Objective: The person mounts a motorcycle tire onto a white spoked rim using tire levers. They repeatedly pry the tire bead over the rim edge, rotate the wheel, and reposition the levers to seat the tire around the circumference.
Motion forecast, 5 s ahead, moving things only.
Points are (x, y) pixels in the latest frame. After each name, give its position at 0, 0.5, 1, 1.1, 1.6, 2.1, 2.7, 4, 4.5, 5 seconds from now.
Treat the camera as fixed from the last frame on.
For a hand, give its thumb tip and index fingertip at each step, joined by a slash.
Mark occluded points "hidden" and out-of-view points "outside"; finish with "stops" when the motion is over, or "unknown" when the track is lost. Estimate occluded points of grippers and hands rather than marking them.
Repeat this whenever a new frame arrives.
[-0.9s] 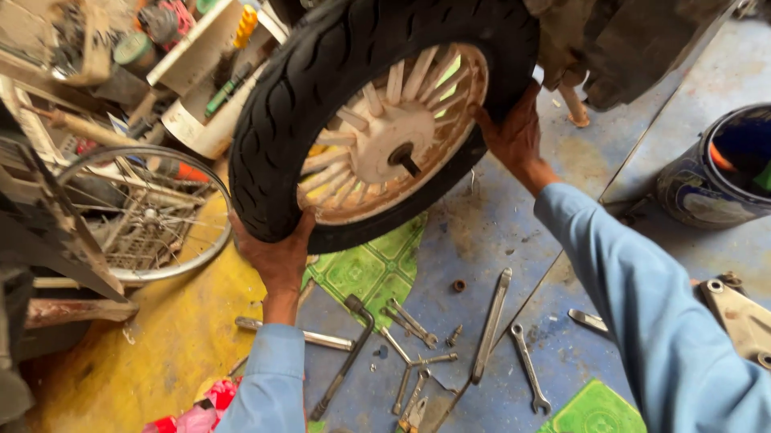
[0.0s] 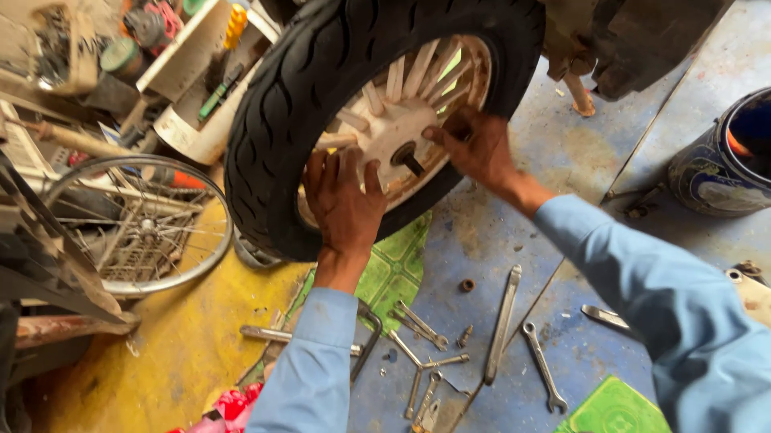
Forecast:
motorcycle wheel with white spoked rim and black tire: (388, 127) (391, 131) (378, 154) stops
left hand: (373, 161)/(357, 153) (383, 191)/(360, 157) (316, 311)/(315, 291) (300, 332)/(297, 315) (269, 393)/(259, 386) (298, 353)/(275, 345) (391, 315)/(358, 297) unknown
right hand: (428, 131)/(447, 133) (476, 189)/(488, 197) (463, 247)/(470, 242) (454, 264)/(460, 255) (465, 278)/(470, 271) (497, 258)/(501, 251) (513, 254)/(517, 245) (501, 311)/(505, 309) (498, 316)/(506, 313) (488, 272)/(493, 263)

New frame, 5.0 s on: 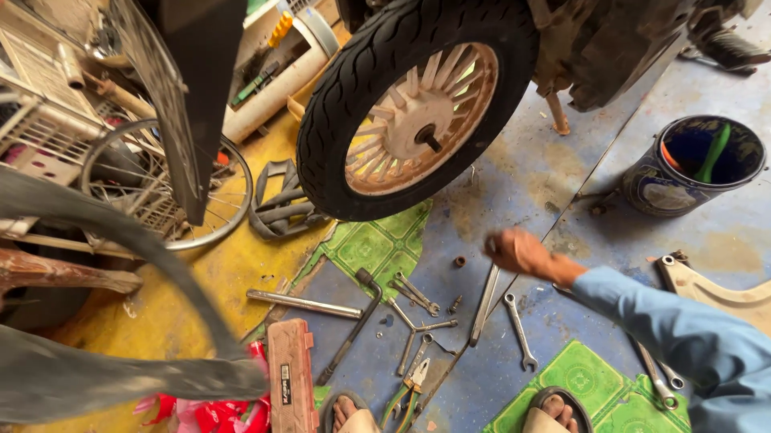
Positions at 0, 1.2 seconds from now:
black rubber inner tube: (133, 367) (233, 351)
left hand: outside (174, 407)/(181, 377)
right hand: (479, 248)/(483, 243) (428, 165)/(443, 156)

